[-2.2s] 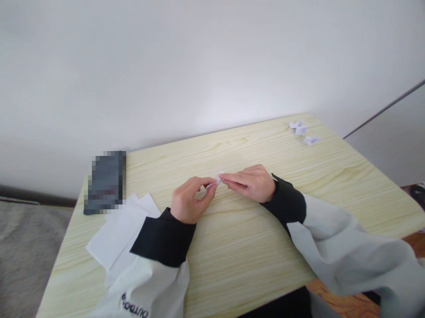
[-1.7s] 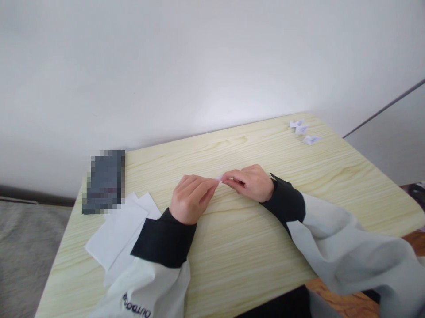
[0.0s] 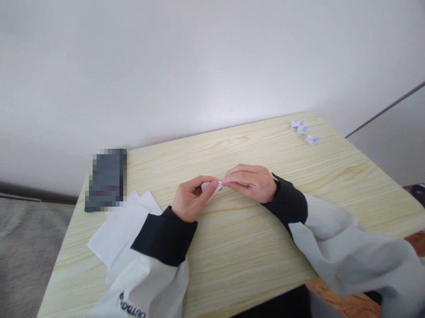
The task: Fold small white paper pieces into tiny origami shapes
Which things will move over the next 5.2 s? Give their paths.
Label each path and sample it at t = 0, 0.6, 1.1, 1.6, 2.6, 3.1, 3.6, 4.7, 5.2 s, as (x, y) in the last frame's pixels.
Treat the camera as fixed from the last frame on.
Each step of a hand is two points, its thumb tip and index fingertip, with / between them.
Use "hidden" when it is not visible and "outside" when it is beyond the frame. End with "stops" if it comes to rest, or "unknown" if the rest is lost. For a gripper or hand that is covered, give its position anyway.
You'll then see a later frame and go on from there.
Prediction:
small folded white paper: (212, 185) (212, 189) (214, 191) (214, 191) (212, 190) (211, 191) (212, 188) (205, 185) (203, 188)
left hand: (219, 183)/(220, 184) (219, 186)/(218, 188) (220, 189)/(220, 191) (221, 189)/(220, 192) (221, 189)/(220, 189) (221, 189)/(220, 190) (222, 188)/(221, 182) (210, 182)/(210, 183) (212, 184)/(211, 187)
right hand: (228, 186)/(222, 185) (227, 187)/(224, 183) (229, 191)/(227, 196) (230, 191)/(226, 196) (226, 189)/(226, 194) (226, 191)/(225, 194) (227, 188)/(228, 191) (216, 185)/(218, 189) (217, 187)/(218, 191)

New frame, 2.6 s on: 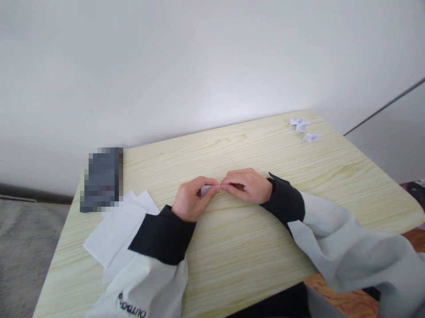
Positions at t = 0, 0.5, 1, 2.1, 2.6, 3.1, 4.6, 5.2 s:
small folded white paper: (211, 189) (210, 190) (211, 187) (204, 184) (201, 187) (201, 186) (205, 175) (206, 167)
left hand: (220, 188)/(218, 188) (219, 187)/(218, 189) (220, 186)/(219, 181) (209, 180)/(208, 181) (211, 183)/(209, 186) (211, 183)/(210, 186) (210, 179)/(205, 172) (199, 172)/(194, 166)
right hand: (224, 187)/(224, 193) (225, 189)/(224, 193) (226, 187)/(226, 190) (214, 183)/(216, 188) (215, 186)/(217, 190) (216, 184)/(217, 190) (217, 174)/(222, 183) (219, 168)/(221, 170)

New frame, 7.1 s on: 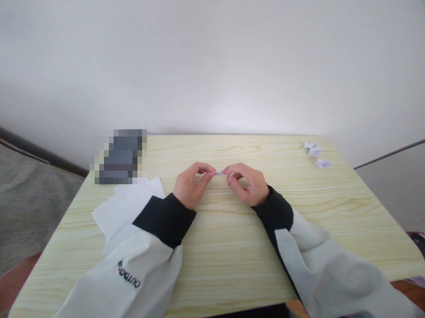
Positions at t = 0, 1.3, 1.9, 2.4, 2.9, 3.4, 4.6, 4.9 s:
left hand: (214, 173)/(213, 173) (214, 174)/(214, 174) (219, 178)/(215, 176) (216, 176)/(218, 176) (218, 177)/(218, 176) (216, 175)/(216, 178) stops

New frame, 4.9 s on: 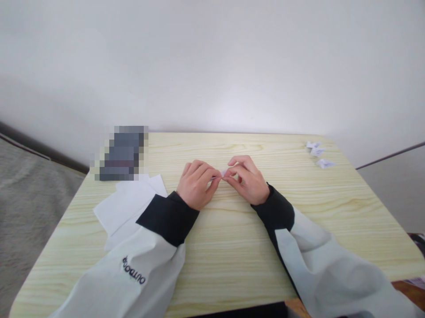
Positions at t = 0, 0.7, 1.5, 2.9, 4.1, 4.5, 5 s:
small folded white paper: (222, 174) (221, 170) (219, 175) (220, 172) (214, 181) (213, 180) (214, 184)
right hand: (225, 179)/(227, 176) (229, 173)/(228, 173) (226, 178)/(225, 176) (231, 170)/(230, 171) (226, 180)/(224, 180) (229, 181)/(223, 181) (230, 183)/(224, 183)

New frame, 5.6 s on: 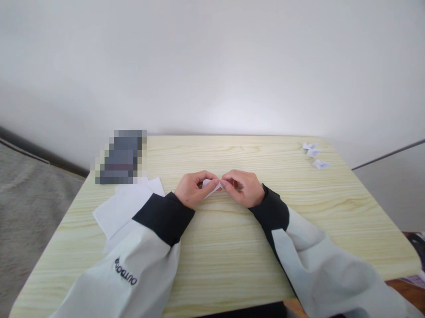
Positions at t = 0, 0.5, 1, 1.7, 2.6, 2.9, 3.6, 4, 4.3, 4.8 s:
small folded white paper: (212, 185) (212, 186) (213, 186) (213, 187) (216, 180) (215, 183) (220, 173) (220, 177) (217, 180) (215, 185)
right hand: (223, 184)/(223, 186) (224, 183)/(224, 188) (224, 184)/(223, 188) (223, 184)/(224, 188) (226, 181)/(226, 185) (224, 182)/(223, 187) (228, 174)/(228, 179) (227, 178)/(228, 184) (225, 180)/(226, 187) (223, 183)/(225, 189)

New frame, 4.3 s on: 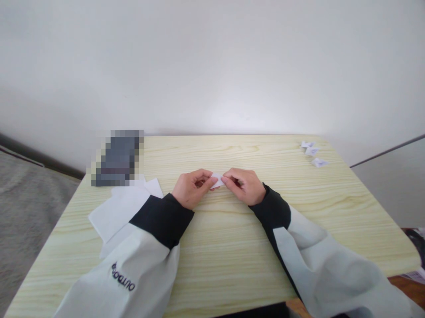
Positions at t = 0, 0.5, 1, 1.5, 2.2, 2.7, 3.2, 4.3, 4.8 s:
small folded white paper: (216, 180) (214, 185) (213, 185) (219, 173) (216, 183) (220, 177) (222, 175) stops
left hand: (219, 179)/(217, 182) (217, 177)/(216, 182) (215, 176)/(217, 180) (218, 178)/(218, 184) (220, 180)/(218, 183) (223, 185)/(219, 170) stops

